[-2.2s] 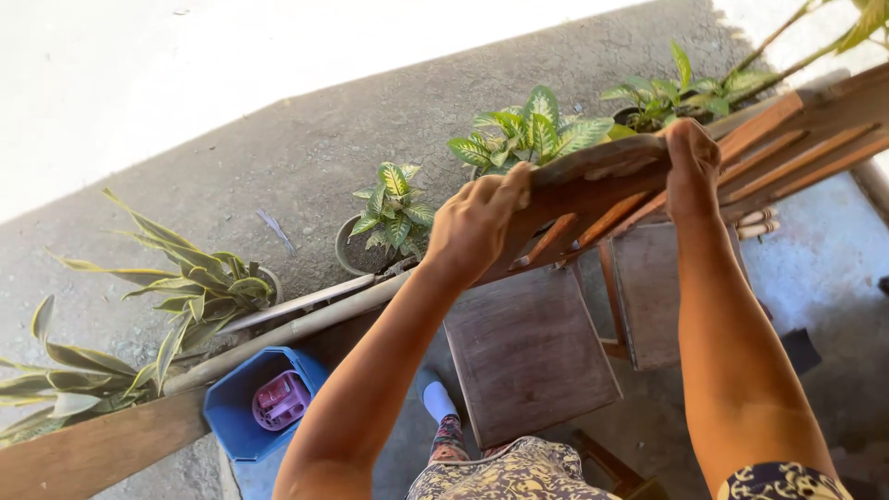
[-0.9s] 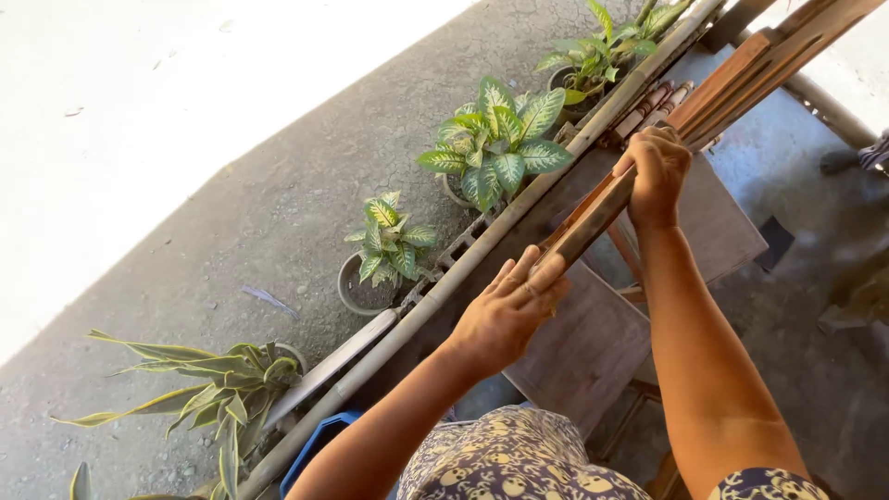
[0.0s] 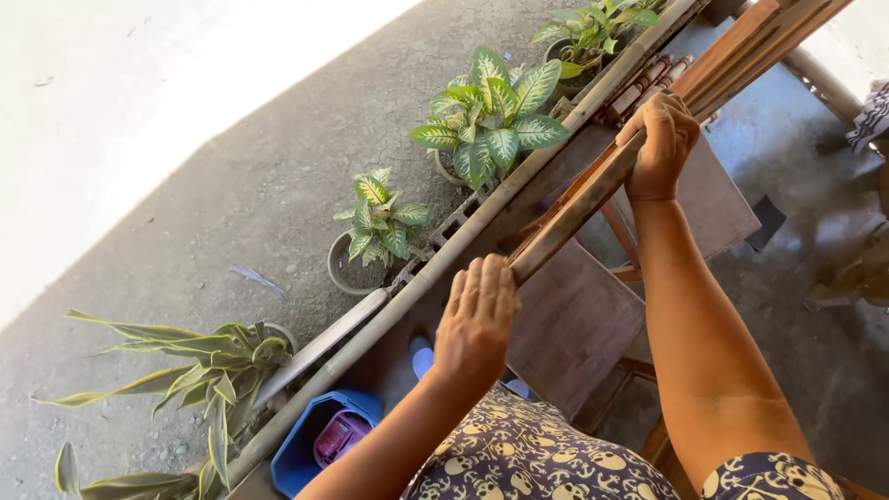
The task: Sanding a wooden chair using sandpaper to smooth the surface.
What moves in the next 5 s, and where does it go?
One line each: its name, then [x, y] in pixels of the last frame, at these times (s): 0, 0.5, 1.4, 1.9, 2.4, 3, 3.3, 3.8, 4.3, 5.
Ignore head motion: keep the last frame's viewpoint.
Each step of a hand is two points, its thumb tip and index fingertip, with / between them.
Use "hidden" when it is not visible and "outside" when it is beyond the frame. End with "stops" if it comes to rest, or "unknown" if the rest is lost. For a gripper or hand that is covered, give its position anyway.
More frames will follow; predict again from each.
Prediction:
folded brown sandpaper: [511, 294] [513, 289] [515, 281] [516, 282] [528, 273] [544, 262] [552, 256] [568, 246] [585, 236] hidden
left hand: [507, 298]/[509, 266] [509, 269]/[497, 240] [516, 286]/[500, 259] [514, 291]/[504, 256] [509, 337]/[507, 310] [571, 236]/[549, 208] [558, 250]/[551, 219] [586, 200]/[576, 168] [588, 222]/[581, 189] [568, 227]/[558, 187]
right hand: [651, 103]/[624, 145] [647, 104]/[632, 137] [632, 100]/[608, 130] [641, 90]/[618, 120] [637, 92]/[620, 125] [632, 91]/[619, 123] [639, 91]/[616, 125] [643, 100]/[612, 133] [640, 96]/[613, 131] [634, 95]/[609, 126]

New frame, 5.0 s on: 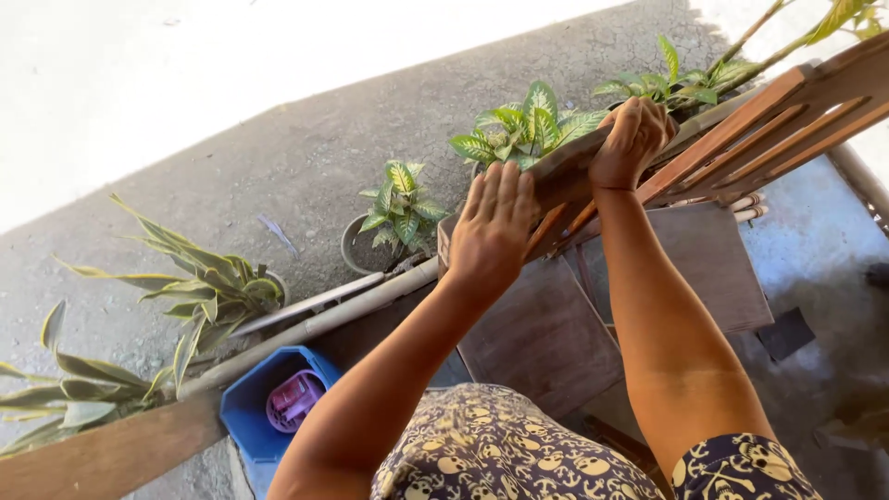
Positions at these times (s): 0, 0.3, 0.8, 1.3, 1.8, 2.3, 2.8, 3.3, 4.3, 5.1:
folded brown sandpaper: hidden hidden hidden hidden hidden hidden [648, 163] [641, 170] [708, 142] [651, 146]
left hand: [531, 210]/[530, 168] [510, 214]/[509, 174] [585, 166]/[580, 128] [609, 159]/[625, 117] [636, 176]/[648, 156] [638, 181]/[643, 167] [640, 186]/[634, 179] [651, 191]/[640, 196] [727, 107]/[718, 123] [637, 175]/[623, 136]
right hand: [634, 105]/[607, 135] [635, 103]/[612, 135] [634, 108]/[613, 138] [653, 115]/[630, 145] [664, 130]/[630, 157] [699, 137]/[631, 149] [697, 151]/[631, 144] [651, 168]/[628, 191] [744, 180]/[703, 143] [651, 162]/[644, 142]

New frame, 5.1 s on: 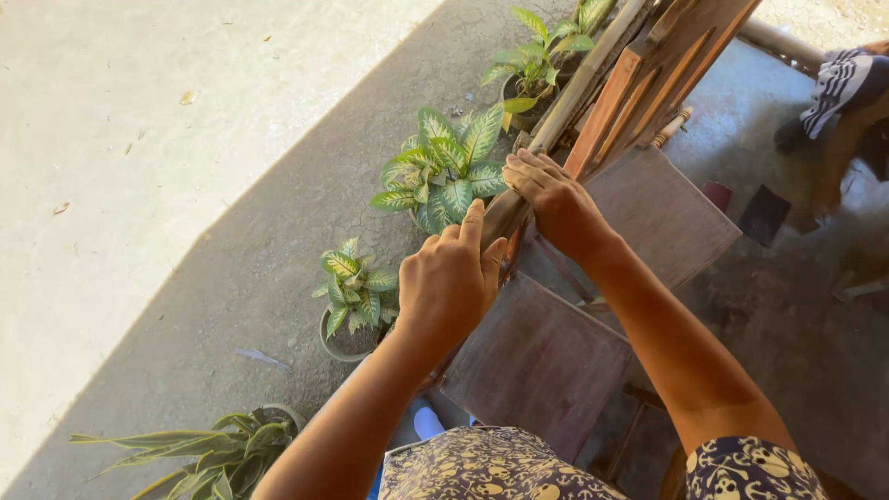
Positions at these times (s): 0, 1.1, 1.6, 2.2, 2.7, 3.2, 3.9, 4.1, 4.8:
folded brown sandpaper: [517, 178] [511, 190] hidden hidden [524, 219] [532, 210] [534, 212] [517, 226] [507, 213]
left hand: [503, 246]/[476, 207] [485, 261]/[458, 258] [486, 264]/[458, 261] [497, 259]/[467, 258] [497, 259]/[468, 259] [498, 258]/[468, 261] [478, 238]/[478, 243] [474, 237]/[480, 237] [468, 236]/[475, 236]
right hand: [525, 192]/[509, 177] [523, 205]/[503, 193] [514, 243]/[517, 213] [530, 234]/[535, 201] [524, 243]/[528, 211] [522, 234]/[531, 205] [522, 252]/[519, 218] [507, 267]/[495, 238] [513, 242]/[507, 213]

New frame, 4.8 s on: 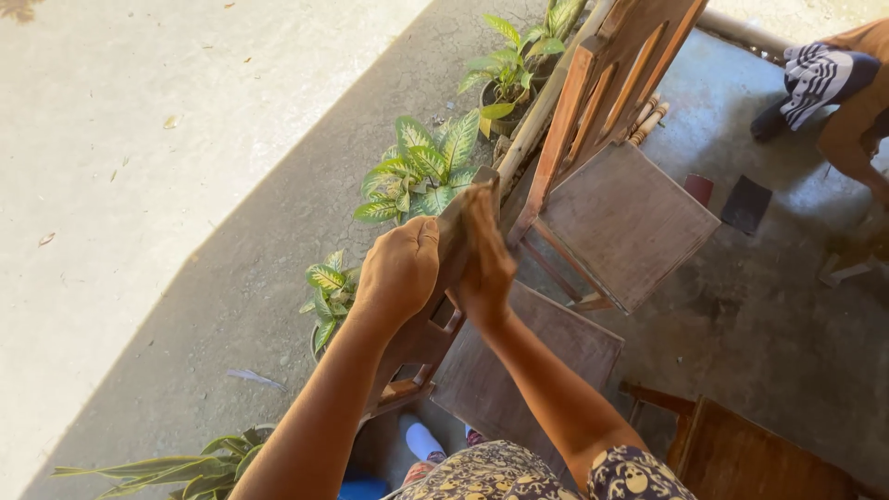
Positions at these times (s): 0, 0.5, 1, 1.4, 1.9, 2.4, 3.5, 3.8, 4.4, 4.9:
folded brown sandpaper: [471, 200] [471, 183] hidden hidden hidden hidden hidden [338, 414] [349, 388] hidden
left hand: [429, 223]/[440, 224] [384, 251]/[417, 243] [356, 289]/[386, 268] [370, 301]/[392, 269] [377, 295]/[398, 265] [383, 295]/[403, 264] [380, 285]/[405, 258] [379, 286]/[404, 256] [346, 314]/[379, 282] [335, 321]/[368, 290]
right hand: [479, 229]/[471, 200] [468, 236]/[460, 207] [361, 379]/[358, 351] [417, 293]/[426, 262] [386, 344]/[411, 297] [411, 319]/[442, 271] [392, 313]/[425, 261] [320, 471]/[350, 387] [335, 422]/[362, 352] [382, 381]/[383, 335]

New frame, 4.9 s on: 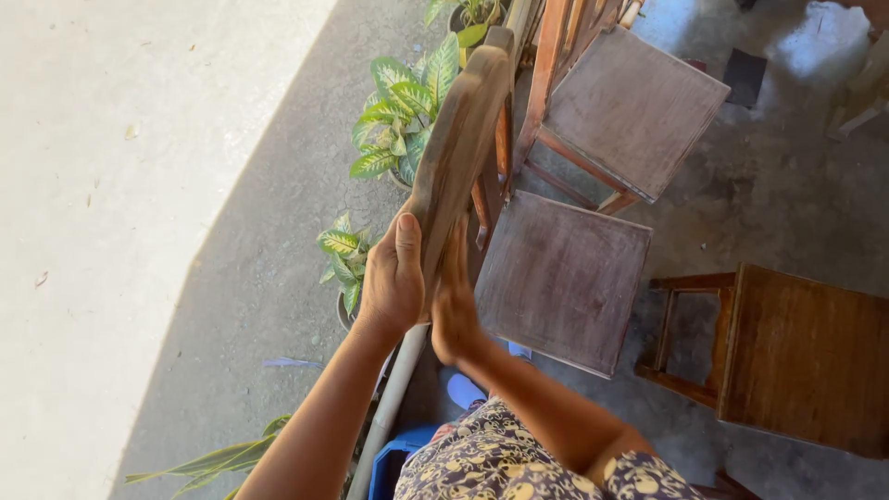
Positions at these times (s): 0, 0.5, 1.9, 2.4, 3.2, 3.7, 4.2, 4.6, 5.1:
folded brown sandpaper: hidden hidden [435, 163] [411, 297] hidden hidden [534, 99] [511, 103] [468, 110]
left hand: [404, 219]/[422, 192] [415, 216]/[433, 188] [388, 205]/[438, 184] [371, 214]/[427, 190] [383, 223]/[434, 196] [388, 213]/[443, 198] [398, 208]/[420, 177] [400, 208]/[413, 176] [395, 212]/[426, 187]
right hand: [456, 286]/[449, 235] [458, 256]/[471, 195] [439, 245]/[440, 167] [408, 323]/[409, 264] [429, 276]/[436, 233] [452, 221]/[462, 170] [564, 98]/[553, 85] [498, 123]/[496, 91] [471, 136]/[464, 108]

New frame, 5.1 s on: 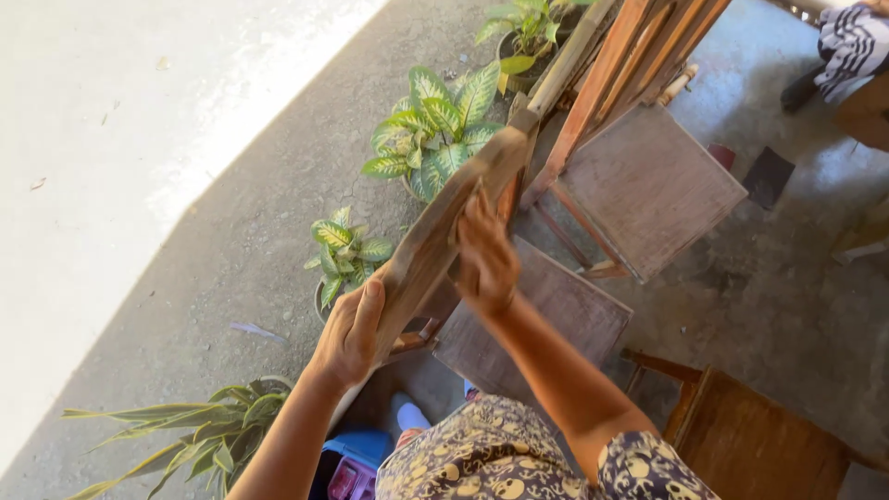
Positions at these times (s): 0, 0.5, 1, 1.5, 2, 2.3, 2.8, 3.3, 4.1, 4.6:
folded brown sandpaper: [468, 208] [446, 207] [354, 326] [370, 284] [361, 336] [387, 293] [348, 337] [385, 276] [388, 370] hidden
left hand: [372, 285]/[411, 261] [354, 310]/[413, 325] [347, 351]/[397, 330] [347, 352]/[390, 339] [347, 352]/[388, 342] [353, 350]/[393, 338] [353, 345]/[391, 337] [347, 344]/[387, 337] [345, 350]/[389, 343] [360, 348]/[389, 286]
right hand: [464, 231]/[464, 207] [433, 259]/[427, 240] [362, 355]/[351, 347] [375, 326]/[369, 313] [359, 367]/[353, 354] [386, 318]/[386, 302] [344, 351]/[345, 343] [392, 305]/[391, 290] [383, 369]/[384, 360] [391, 371]/[396, 360]

